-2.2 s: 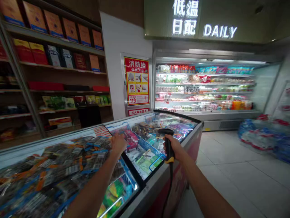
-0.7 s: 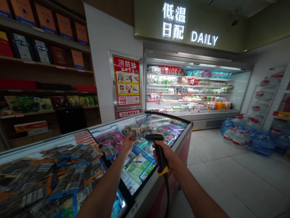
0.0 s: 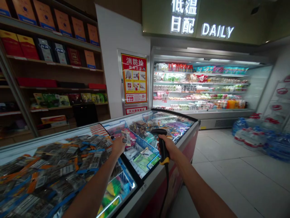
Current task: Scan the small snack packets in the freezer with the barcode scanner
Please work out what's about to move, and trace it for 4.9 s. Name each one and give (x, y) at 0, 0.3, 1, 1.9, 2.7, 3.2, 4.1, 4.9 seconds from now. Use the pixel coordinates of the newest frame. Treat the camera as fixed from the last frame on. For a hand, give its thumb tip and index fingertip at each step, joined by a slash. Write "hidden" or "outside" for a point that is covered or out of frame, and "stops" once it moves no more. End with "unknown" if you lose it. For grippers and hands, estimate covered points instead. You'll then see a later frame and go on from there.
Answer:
black and yellow barcode scanner: (162, 144) (169, 143) (183, 141) (165, 147) (176, 142) (188, 142) (177, 144) (164, 148)
small orange-edged snack packet: hidden hidden (165, 132) (145, 130) (125, 139) stops
small dark snack packet: hidden hidden hidden hidden hidden hidden (162, 140) (141, 129)
left hand: (123, 142)/(125, 139) (125, 141)/(126, 137) (165, 138)/(166, 133) (144, 135)/(143, 130) (121, 137)/(121, 133) (163, 137)/(163, 131) (161, 142)/(158, 135) (140, 136)/(139, 130)
right hand: (159, 135)/(158, 140) (167, 134)/(166, 138) (180, 133)/(179, 137) (162, 136)/(160, 141) (173, 132)/(172, 137) (185, 133)/(183, 137) (175, 134)/(173, 139) (161, 138)/(159, 143)

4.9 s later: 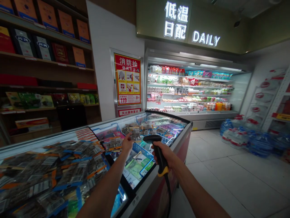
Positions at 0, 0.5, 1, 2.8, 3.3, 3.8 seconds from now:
black and yellow barcode scanner: (158, 154) (163, 147) (167, 144) (163, 150) (162, 151) (169, 143)
small dark snack packet: (134, 133) (116, 139) (115, 139) (115, 139) hidden hidden
small dark snack packet: hidden hidden hidden (138, 133) (135, 132) (116, 140)
left hand: (133, 140)/(132, 133) (113, 140)/(114, 136) (135, 135)/(136, 130) (136, 142)/(138, 140) (133, 141)/(134, 139) (113, 140)/(112, 139)
right hand: (154, 143)/(152, 148) (160, 138)/(159, 142) (164, 135)/(163, 139) (160, 139)/(158, 144) (159, 139)/(157, 145) (166, 135)/(164, 139)

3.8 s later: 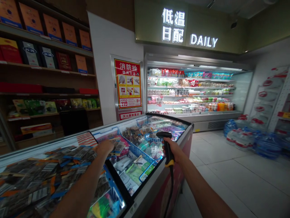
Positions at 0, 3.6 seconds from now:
black and yellow barcode scanner: (167, 147) (170, 139)
left hand: (112, 145)/(112, 144) (122, 133)/(122, 132)
right hand: (164, 139)/(163, 143) (168, 131)/(167, 134)

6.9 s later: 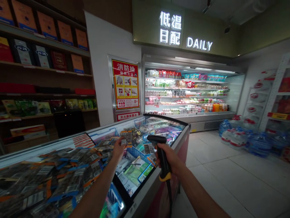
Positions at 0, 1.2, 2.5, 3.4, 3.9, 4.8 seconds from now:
black and yellow barcode scanner: (161, 156) (157, 171) (178, 157) (161, 167) (167, 160) (172, 162)
small orange-edged snack packet: hidden hidden (154, 153) (132, 141) (117, 147) (114, 149)
right hand: (158, 144)/(156, 148) (150, 157)/(149, 162) (174, 145)/(172, 150) (155, 156)/(153, 161) (162, 149)/(161, 153) (168, 150)/(166, 155)

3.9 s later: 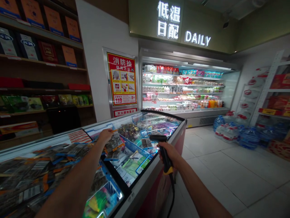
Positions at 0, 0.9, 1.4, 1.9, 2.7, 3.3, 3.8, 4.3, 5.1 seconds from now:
black and yellow barcode scanner: (164, 153) (169, 154) (162, 156) (165, 152) (179, 148) (183, 149) (166, 155) (161, 157) (173, 149)
small blue-edged snack packet: (146, 143) (147, 143) (134, 137) hidden hidden hidden hidden hidden hidden
small blue-edged snack packet: hidden hidden hidden hidden (162, 137) (160, 136) (136, 134) (132, 135) (128, 144)
left hand: (113, 134)/(114, 133) (145, 149)/(144, 139) (135, 142)/(133, 134) unknown
right hand: (159, 142)/(158, 147) (164, 143)/(163, 148) (158, 144)/(155, 150) (162, 140)/(159, 145) (176, 138)/(174, 141) (180, 139)/(178, 143) (161, 144)/(159, 149) (157, 145)/(154, 151) (169, 139)/(167, 143)

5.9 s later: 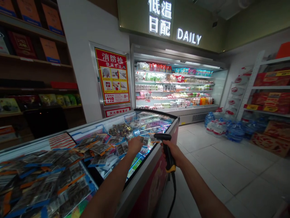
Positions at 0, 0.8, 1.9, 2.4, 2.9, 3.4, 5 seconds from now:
black and yellow barcode scanner: (167, 151) (158, 155) (171, 147) (181, 148) (175, 150) (159, 154) (106, 141)
small dark snack packet: (145, 142) (131, 136) (121, 138) hidden hidden hidden hidden
small orange-edged snack packet: hidden hidden hidden (154, 137) (148, 135) (134, 133) hidden
left hand: (143, 143)/(141, 139) (135, 141)/(131, 131) (127, 139)/(126, 132) (155, 141)/(156, 138) (145, 141)/(146, 135) (131, 138)/(132, 133) (107, 152)/(112, 145)
right hand: (164, 141)/(162, 145) (155, 142)/(152, 148) (169, 137)/(166, 141) (178, 138)/(175, 142) (172, 139)/(169, 143) (156, 141)/(153, 147) unknown

